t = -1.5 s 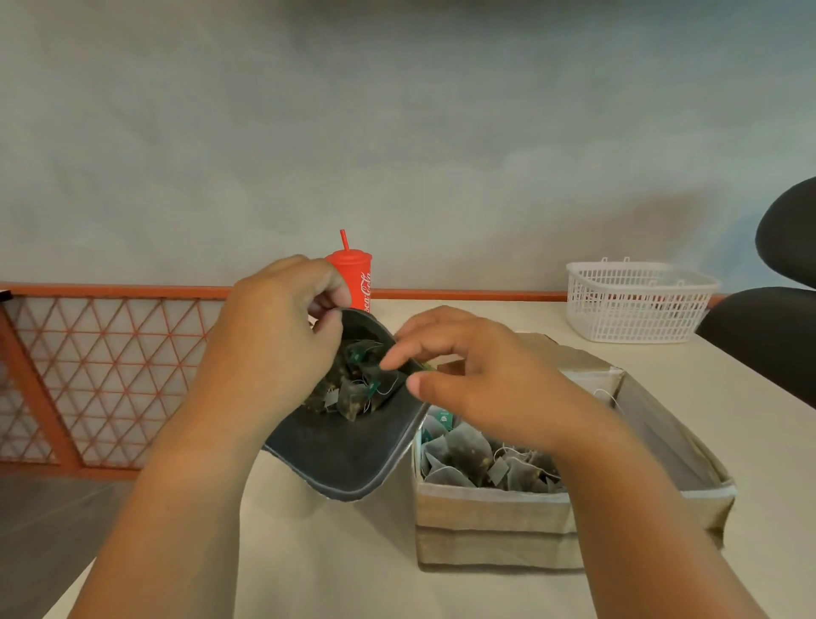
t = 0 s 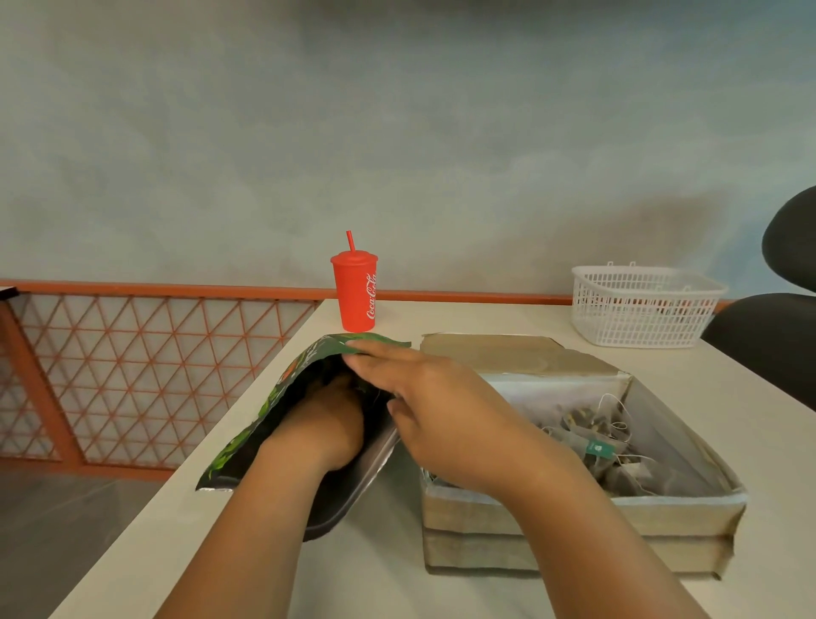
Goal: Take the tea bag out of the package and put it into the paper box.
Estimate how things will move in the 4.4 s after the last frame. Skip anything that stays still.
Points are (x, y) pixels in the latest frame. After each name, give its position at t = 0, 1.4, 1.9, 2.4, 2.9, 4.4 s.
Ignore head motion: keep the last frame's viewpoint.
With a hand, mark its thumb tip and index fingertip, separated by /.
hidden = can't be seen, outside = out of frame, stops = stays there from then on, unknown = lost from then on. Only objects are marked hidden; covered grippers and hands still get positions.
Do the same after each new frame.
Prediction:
green tea pouch: (312, 415) (359, 427) (322, 445) (329, 443) (345, 425) (374, 419)
pyramid tea bag: hidden (370, 418) (364, 410) (387, 389) (480, 370) hidden
left hand: (356, 407)/(364, 380) (363, 390)/(381, 398) (373, 366)/(388, 361) (377, 351)/(387, 350) (366, 426)/(370, 343) (391, 311)/(403, 309)
right hand: (393, 393)/(331, 342) (421, 371)/(370, 318) (386, 412)/(358, 406) (401, 372)/(384, 367) (484, 336)/(480, 339) (432, 369)/(369, 307)

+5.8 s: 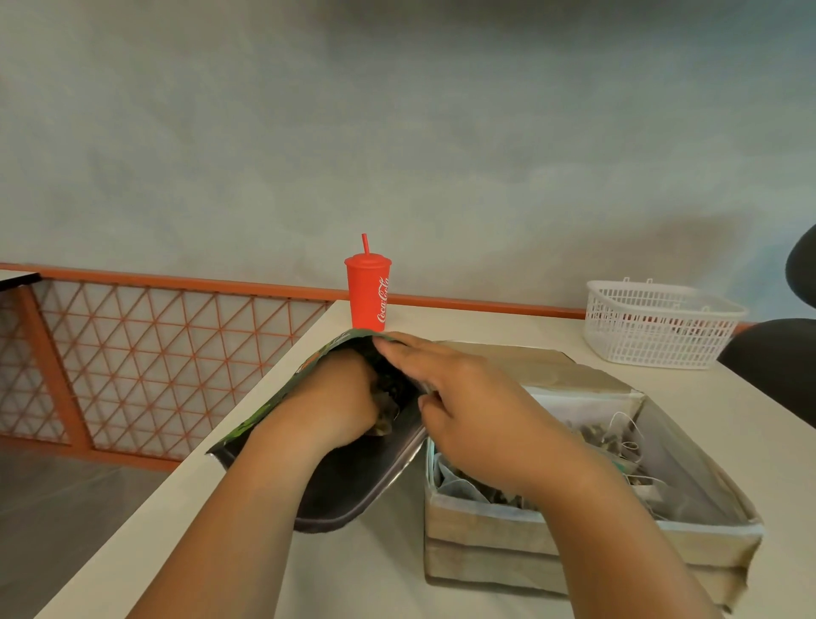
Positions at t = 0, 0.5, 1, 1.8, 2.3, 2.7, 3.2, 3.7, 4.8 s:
green tea pouch: (351, 447) (374, 440) (326, 444) (340, 449) (360, 432) (358, 431) (358, 416) (356, 417) (383, 417)
pyramid tea bag: (381, 419) (393, 434) (381, 417) (399, 399) (511, 391) (587, 459) (575, 488) (582, 483) hidden
left hand: (376, 385)/(376, 370) (392, 395)/(414, 404) (393, 353)/(372, 382) (417, 336)/(388, 351) (391, 449)/(400, 354) (346, 414)/(383, 355) (339, 357)/(383, 341) (341, 344)/(384, 337) (404, 335)/(417, 339)
right hand: (420, 391)/(362, 329) (432, 386)/(383, 318) (391, 417)/(351, 398) (421, 381)/(401, 376) (516, 353)/(503, 358) (593, 427)/(566, 411) (581, 450)/(563, 428) (600, 464)/(576, 450) (437, 381)/(400, 312)

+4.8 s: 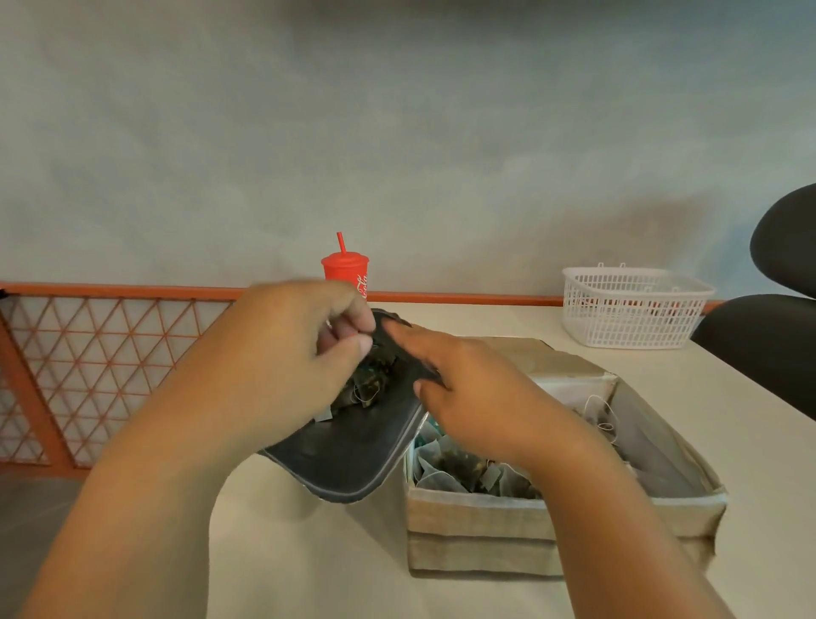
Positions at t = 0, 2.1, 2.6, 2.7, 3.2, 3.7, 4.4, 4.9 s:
green tea pouch: (354, 415) (324, 424) (341, 420) (332, 420) (298, 439) (314, 456) stops
pyramid tea bag: hidden hidden (369, 377) (356, 371) (337, 357) (369, 336) (388, 345) (396, 369)
left hand: (370, 332)/(381, 335) (364, 358)/(378, 366) (368, 358)/(387, 362) (354, 354)/(365, 357) (341, 326)/(374, 311) (363, 331)/(395, 307) (378, 340)/(411, 316) (399, 335)/(433, 301)
right hand: (409, 376)/(369, 309) (384, 394)/(342, 322) (391, 376)/(369, 300) (390, 378)/(368, 300) (341, 407)/(337, 387) (397, 329)/(391, 339) (403, 348)/(410, 338) (407, 345)/(425, 347)

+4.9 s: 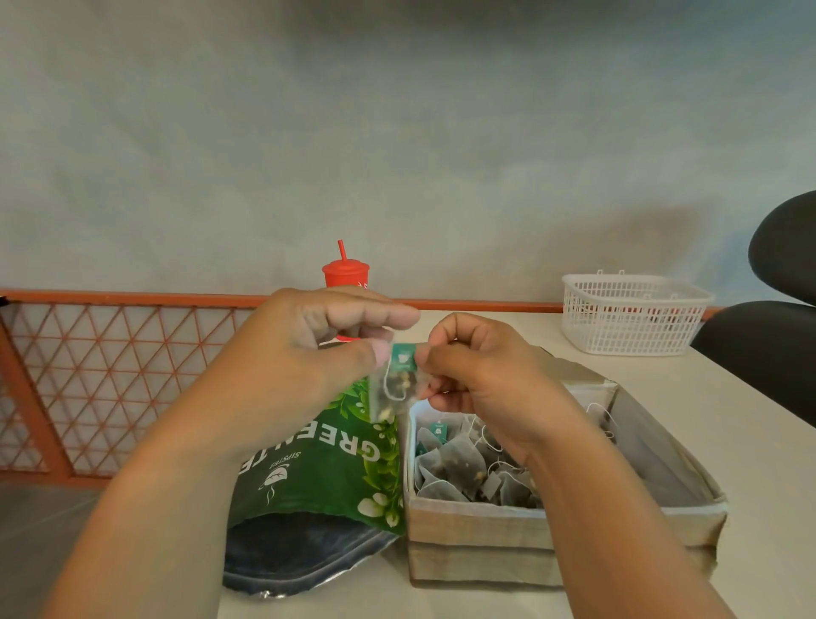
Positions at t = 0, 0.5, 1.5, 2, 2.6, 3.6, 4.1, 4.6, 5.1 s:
green tea pouch: (319, 466) (319, 466) (319, 466) (319, 466) (359, 455) (332, 430) (309, 436) (340, 433) (277, 445)
pyramid tea bag: (398, 380) (391, 375) (501, 379) (589, 393) (623, 441) (604, 445) stops
pyramid tea bag: hidden hidden hidden hidden hidden hidden hidden (342, 400) (332, 384)
left hand: (400, 345)/(434, 311) (407, 350)/(430, 312) (358, 532)/(377, 386) (336, 544)/(384, 399) (342, 482)/(389, 400) (369, 336)/(383, 355) (335, 408)/(331, 401) (337, 401)/(343, 405) (343, 361)/(362, 337)
right hand: (408, 354)/(425, 356) (421, 351)/(422, 347) (501, 344)/(496, 353) (567, 337)/(592, 375) (594, 372)/(610, 391) (396, 365)/(360, 311) (370, 380)/(335, 317) (376, 381)/(351, 322) (345, 428)/(324, 406)

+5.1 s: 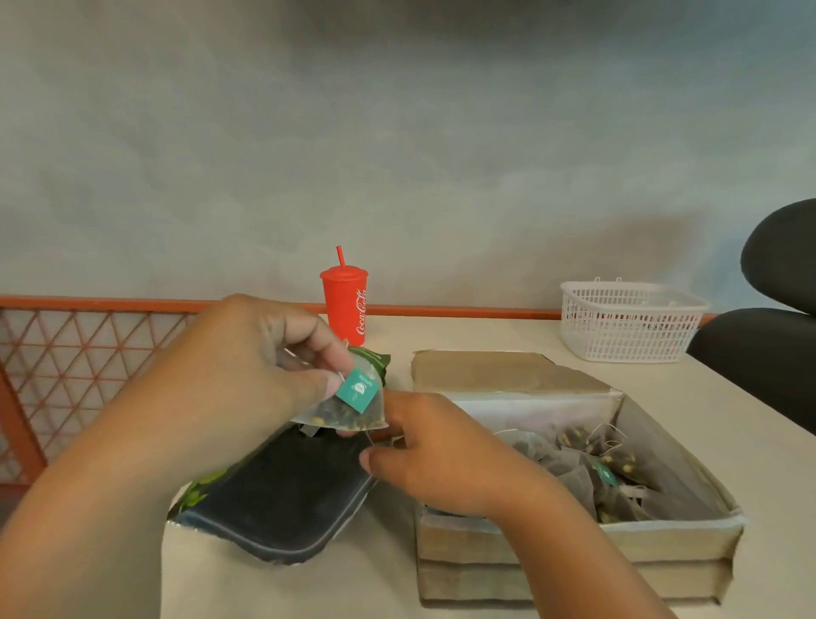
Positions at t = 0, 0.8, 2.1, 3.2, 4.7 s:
green tea pouch: (287, 466) (314, 487) (334, 440) (317, 434) (313, 462)
pyramid tea bag: (347, 401) (436, 409) (466, 494) stops
left hand: (354, 374)/(376, 350) (404, 435)/(397, 381) (347, 333)/(366, 323) (333, 438)/(340, 421) (366, 371)/(386, 371)
right hand: (353, 443)/(330, 420) (430, 387)/(434, 393) (398, 392)/(355, 326) (383, 411)/(335, 345) (403, 357)/(404, 368)

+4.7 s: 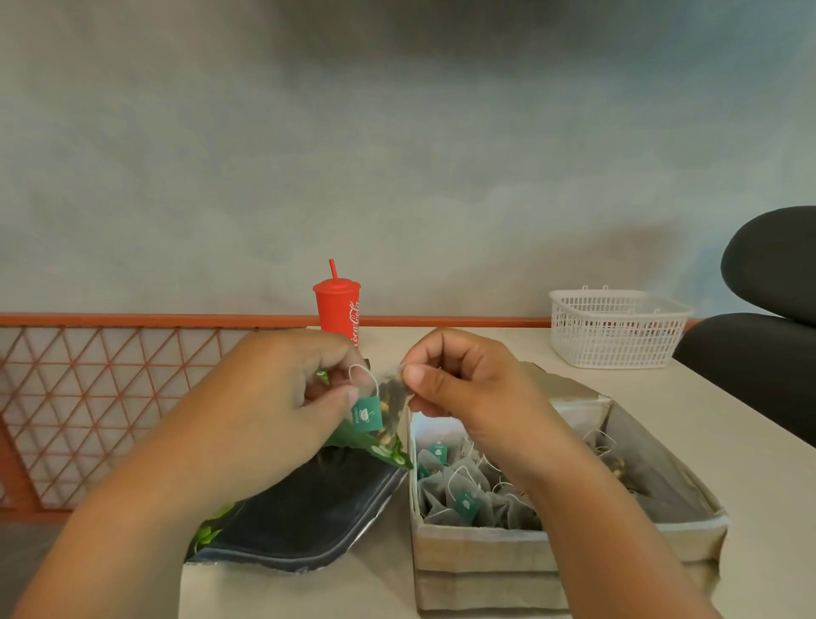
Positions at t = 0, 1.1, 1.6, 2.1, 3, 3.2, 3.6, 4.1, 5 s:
green tea pouch: (312, 475) (331, 450) (334, 448) (335, 453) (293, 453) (321, 460) (303, 483) (291, 497) (321, 476)
pyramid tea bag: hidden hidden hidden hidden hidden hidden (348, 447) (344, 443) (555, 366)
left hand: (363, 384)/(382, 383) (312, 396)/(340, 358) (324, 361)/(345, 351) (340, 349)/(367, 342) (332, 456)/(335, 462) (327, 441)/(341, 449) (348, 419)/(369, 424) (341, 404)/(380, 409) (310, 431)/(355, 361)
right hand: (398, 370)/(399, 380) (558, 385)/(552, 384) (380, 407)/(354, 398) (406, 399)/(355, 331) (365, 431)/(309, 359) (380, 416)/(330, 348) (371, 426)/(335, 364) (367, 415)/(343, 424) (555, 340)/(556, 339)

